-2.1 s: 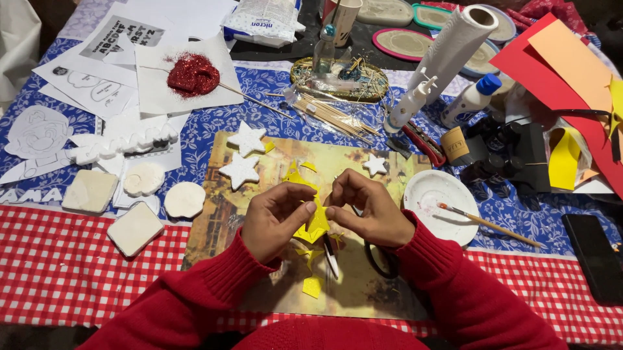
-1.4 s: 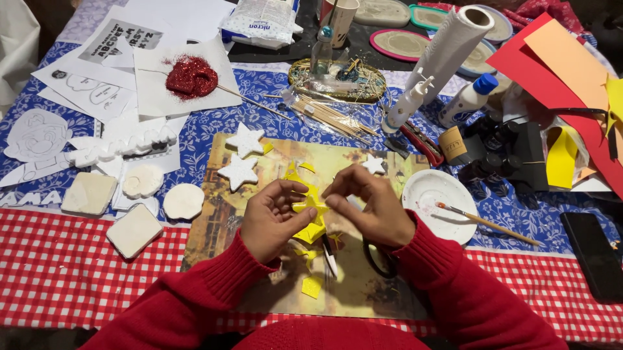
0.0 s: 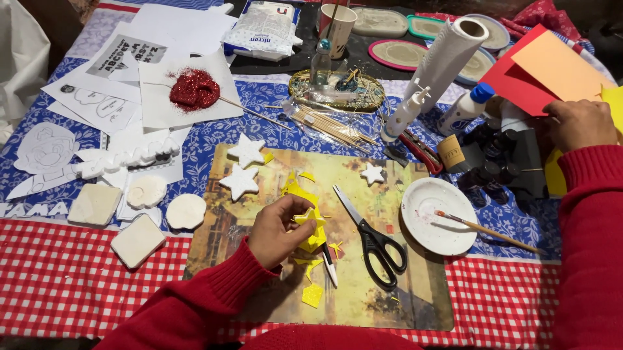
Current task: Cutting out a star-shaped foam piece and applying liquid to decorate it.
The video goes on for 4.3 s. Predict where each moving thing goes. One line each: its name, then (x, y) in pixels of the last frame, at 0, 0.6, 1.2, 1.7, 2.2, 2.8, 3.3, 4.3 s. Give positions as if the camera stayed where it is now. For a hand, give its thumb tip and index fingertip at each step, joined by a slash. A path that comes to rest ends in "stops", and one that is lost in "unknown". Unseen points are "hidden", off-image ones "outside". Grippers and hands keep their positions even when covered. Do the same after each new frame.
small yellow-covered foam star: (309, 221) (309, 215) (318, 240) (317, 240) (312, 245) (319, 243) (321, 242) (322, 248)
black glitter foam strip: hidden hidden (375, 223) (353, 268) (359, 224) (357, 226) (355, 238) (345, 243)
left hand: (314, 224)/(311, 211) (313, 220)/(311, 206) (324, 248)/(323, 228) (320, 249)/(319, 229) (319, 249)/(317, 230) (322, 253)/(318, 234) (326, 246)/(327, 229) (325, 255)/(328, 235)
right hand: (551, 118)/(554, 113) (548, 110)/(546, 110) (395, 222)/(397, 208) (364, 281)/(361, 278) (383, 237)/(381, 240) (386, 239)/(373, 255) (372, 238)/(365, 247) (356, 243)/(358, 246)

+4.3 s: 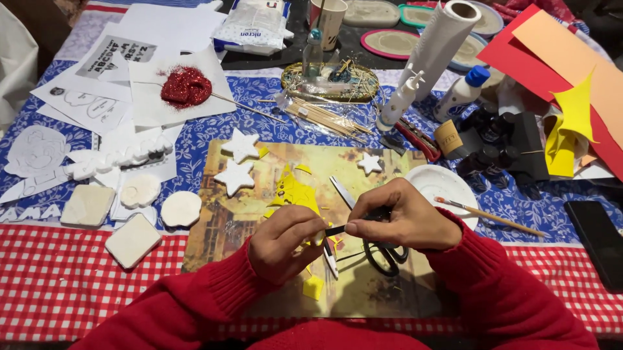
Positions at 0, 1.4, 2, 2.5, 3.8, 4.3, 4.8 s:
small yellow-covered foam star: (316, 236) (311, 227) (321, 231) (326, 229) (325, 227) (324, 222) (324, 220)
black glitter foam strip: (339, 229) (337, 221) (337, 227) (351, 246) (352, 250) (352, 245) (353, 243)
left hand: (321, 244)/(322, 222) (325, 236)/(319, 222) (329, 245)/(326, 228) (326, 242)/(324, 225) (325, 239)/(323, 222) (327, 237)/(328, 206) (326, 236)/(327, 218)
right hand: (352, 230)/(354, 233) (350, 226)/(352, 229) (341, 235)/(349, 243) (342, 238)/(345, 228) (340, 234)/(339, 216) (341, 231)/(343, 215) (341, 227)/(338, 215)

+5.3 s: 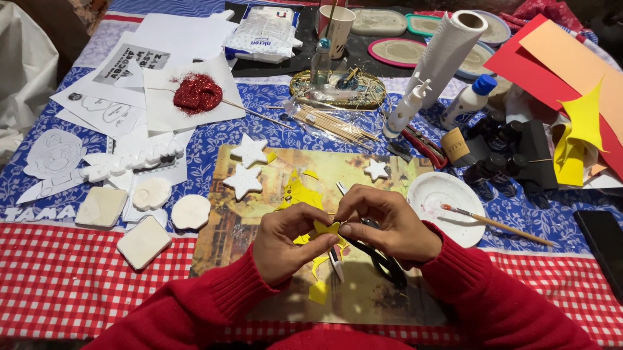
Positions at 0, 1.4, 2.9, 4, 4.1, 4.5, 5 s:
small yellow-covered foam star: (325, 228) (322, 231) (327, 240) stops
black glitter foam strip: (356, 243) (352, 250) (333, 243) (342, 249) stops
left hand: (332, 242)/(331, 225) (325, 244)/(319, 229) (330, 252)/(319, 246) (319, 257)/(327, 252) (320, 258)/(328, 253) (323, 259)/(330, 254) (324, 264)/(325, 254)
right hand: (345, 232)/(341, 222) (346, 238)/(344, 228) (347, 249)/(342, 240) (352, 258)/(357, 245) (351, 258)/(358, 248) (352, 258)/(357, 249) (356, 253)/(355, 245)

